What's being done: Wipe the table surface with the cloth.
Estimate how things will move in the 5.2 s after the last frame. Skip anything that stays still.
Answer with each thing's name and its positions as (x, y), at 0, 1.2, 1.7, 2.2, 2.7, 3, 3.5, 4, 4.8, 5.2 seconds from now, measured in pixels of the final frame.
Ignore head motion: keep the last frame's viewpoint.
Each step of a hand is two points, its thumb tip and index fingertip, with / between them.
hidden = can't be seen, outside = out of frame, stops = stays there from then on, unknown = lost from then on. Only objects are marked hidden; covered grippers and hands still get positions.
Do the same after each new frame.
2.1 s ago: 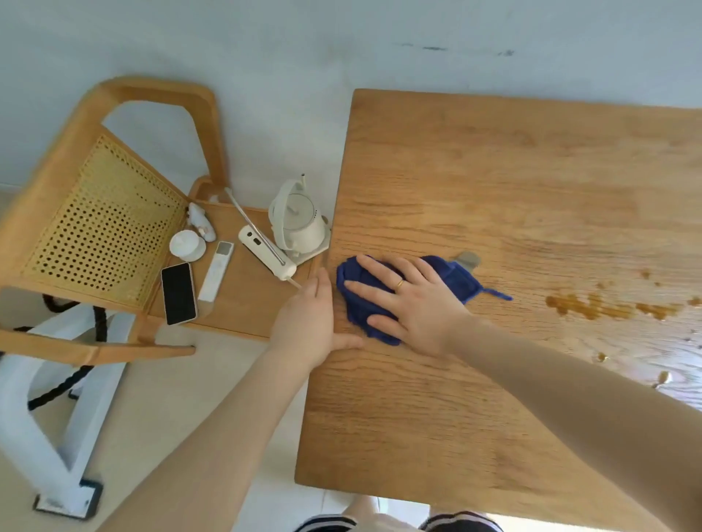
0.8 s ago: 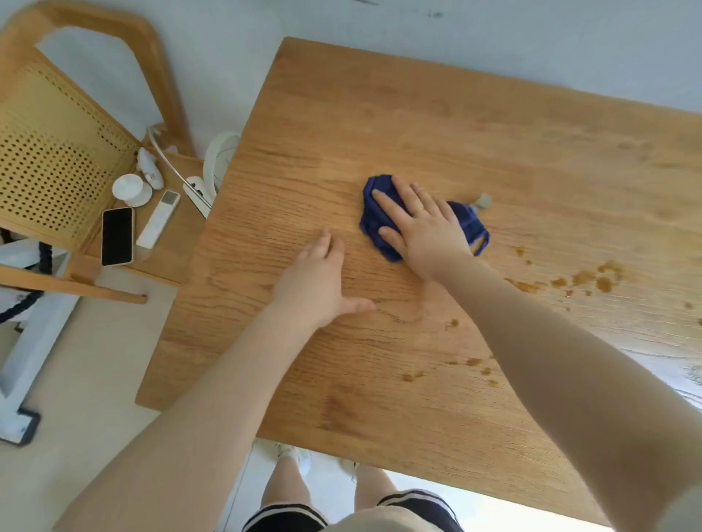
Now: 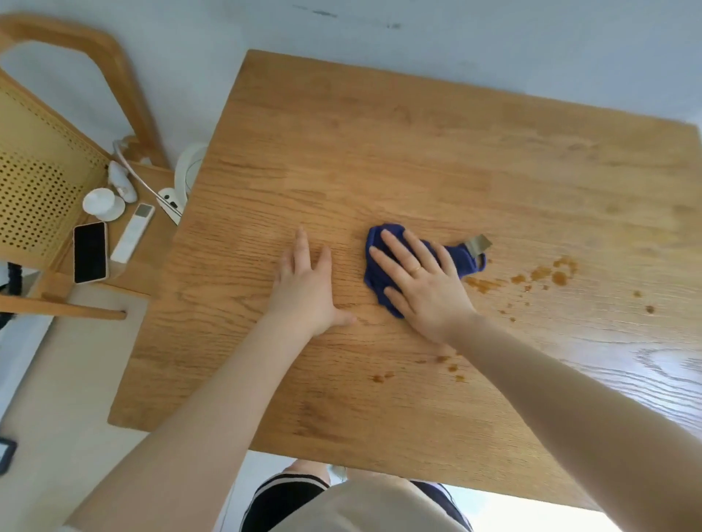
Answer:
dark blue cloth: (415, 265) (456, 261) (481, 255) (541, 258) (539, 234) (538, 275) (549, 296) (585, 295) (662, 255) (683, 299)
left hand: (360, 314)/(326, 234) (392, 297)/(385, 209) (398, 295)/(396, 228) (495, 324)/(456, 246) (491, 328)/(468, 239) (492, 326)/(471, 241) (490, 327)/(469, 243) (523, 311)/(493, 242) (630, 338)/(588, 251) (631, 339)/(586, 251)
right hand: (387, 285)/(376, 247) (425, 264)/(429, 229) (449, 261)/(450, 224) (506, 267)/(504, 229) (507, 240)/(507, 206) (512, 289)/(498, 258) (521, 310)/(509, 276) (560, 306)/(543, 272) (637, 265)/(615, 234) (661, 321)/(633, 288)

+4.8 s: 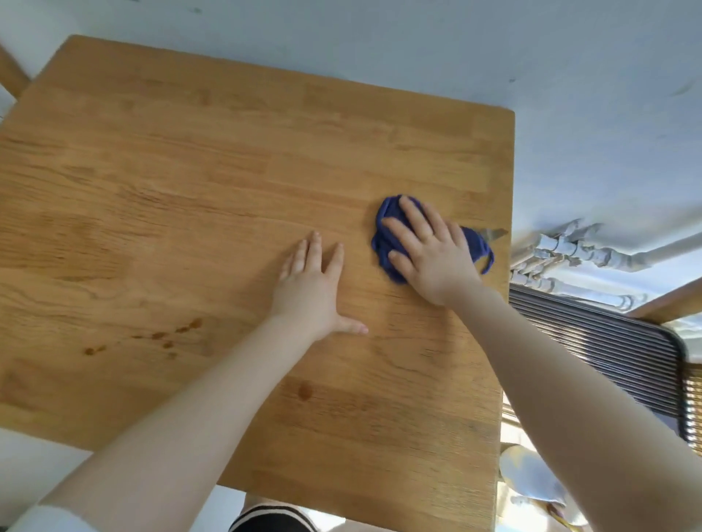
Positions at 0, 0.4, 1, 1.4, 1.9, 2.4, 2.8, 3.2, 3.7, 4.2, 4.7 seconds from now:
dark blue cloth: (422, 240) (431, 286) (465, 304) (469, 348) (446, 366) (433, 356) (425, 377) (349, 400) (339, 382) (295, 355) (259, 338)
left hand: (370, 324)/(340, 234) (371, 326)/(340, 234) (391, 347)/(371, 249) (391, 355)/(369, 251) (388, 336)/(390, 253) (301, 427)/(309, 308) (280, 437)/(272, 313) (281, 434)/(272, 311) (276, 430)/(266, 313) (196, 394)/(172, 287) (200, 388)/(175, 285)
right hand: (390, 250)/(385, 219) (401, 307)/(391, 274) (446, 324)/(430, 288) (444, 372)/(433, 330) (410, 385)/(405, 340) (393, 369)/(393, 317) (386, 373)/(388, 335) (312, 419)/(308, 378) (307, 408)/(295, 371) (259, 379)/(252, 344) (219, 370)/(215, 335)

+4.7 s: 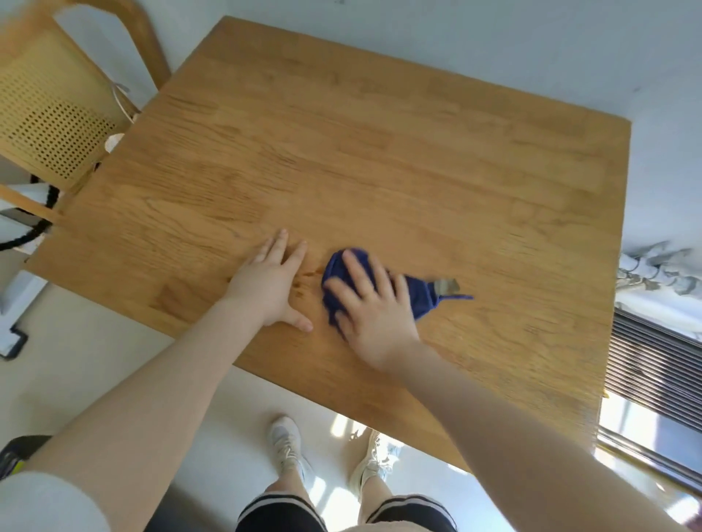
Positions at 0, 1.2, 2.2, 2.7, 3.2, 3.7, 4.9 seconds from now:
dark blue cloth: (373, 291) (296, 281) (259, 264) (260, 204) (249, 181) (221, 187) (168, 197)
left hand: (316, 325)/(305, 234) (220, 302)/(231, 210) (221, 299)/(219, 200) (205, 277)/(205, 197) (185, 254)/(155, 171) (184, 255)/(157, 174) (90, 250)/(92, 164)
right hand: (339, 311)/(332, 283) (259, 290)/(265, 265) (221, 278)/(233, 254) (222, 216)/(227, 192) (213, 193)/(214, 171) (184, 201)/(187, 180) (132, 201)/(150, 182)

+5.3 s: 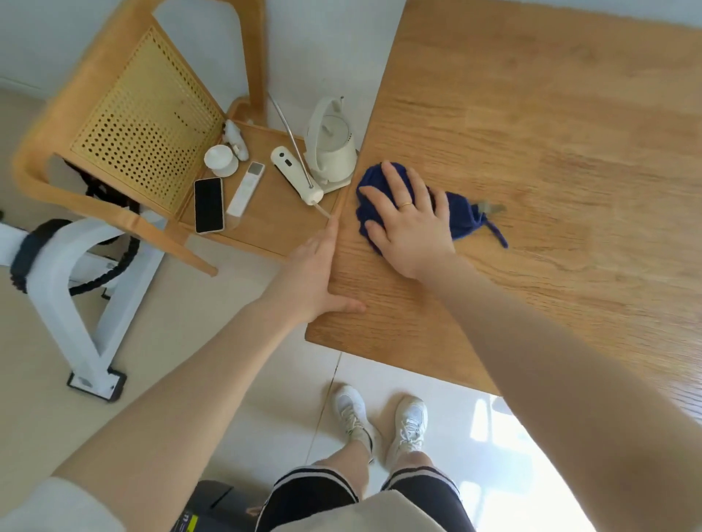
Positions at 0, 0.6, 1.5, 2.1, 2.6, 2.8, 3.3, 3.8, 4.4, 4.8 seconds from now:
dark blue cloth: (410, 210) (366, 247) (471, 355) (654, 424) outside outside outside outside outside outside
left hand: (371, 307)/(337, 206) (282, 290)/(277, 252) (387, 358)/(398, 269) (478, 393)/(495, 306) (677, 430)/outside outside outside outside outside outside
right hand: (367, 221)/(365, 190) (325, 271)/(322, 245) (418, 342)/(438, 316) (614, 394)/(631, 373) outside outside outside outside outside outside

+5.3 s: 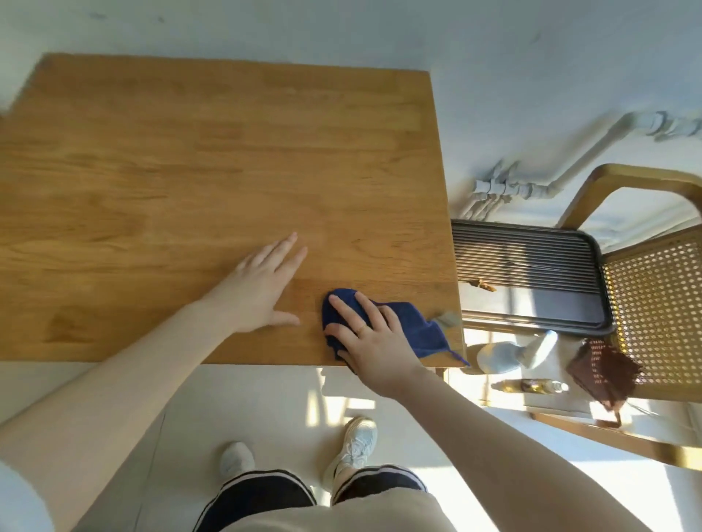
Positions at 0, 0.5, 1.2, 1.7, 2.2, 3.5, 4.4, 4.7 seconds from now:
dark blue cloth: (378, 326) (108, 243) outside (34, 72) (23, 109) (11, 132) outside outside
left hand: (307, 317)/(306, 239) outside outside outside (6, 66)/(34, 49) outside/(19, 62) outside/(24, 95) outside
right hand: (340, 355)/(334, 336) (93, 204)/(116, 195) outside (13, 89)/(22, 84) outside/(25, 128) outside/(5, 151) outside outside

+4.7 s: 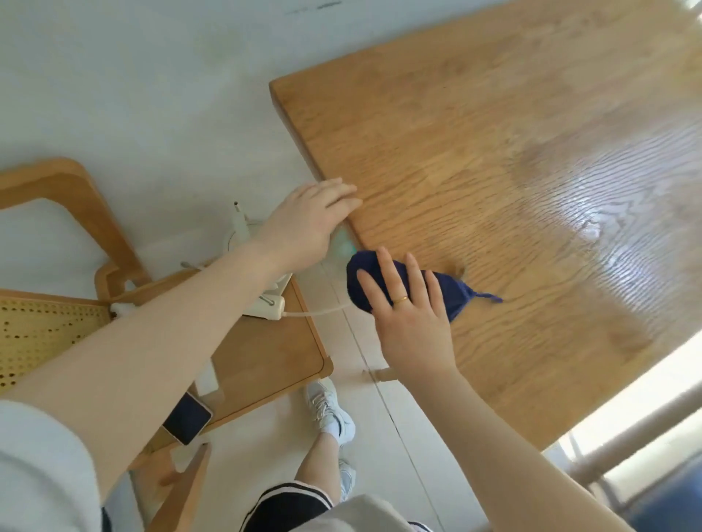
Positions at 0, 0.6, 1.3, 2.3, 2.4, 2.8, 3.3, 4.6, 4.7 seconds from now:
dark blue cloth: (405, 287) (482, 422) (563, 403) (614, 362) (629, 349) (628, 367) (693, 310) outside outside
left hand: (320, 214)/(358, 190) (383, 337)/(418, 280) (491, 391)/(521, 343) (494, 428)/(531, 343) (515, 414)/(528, 335) (597, 382)/(617, 316) (678, 305)/outside outside outside
right hand: (390, 309)/(371, 269) (467, 436)/(458, 389) (559, 401)/(620, 408) (606, 357)/(643, 329) (622, 343)/(655, 315) (608, 355)/(667, 331) (688, 308)/outside outside outside

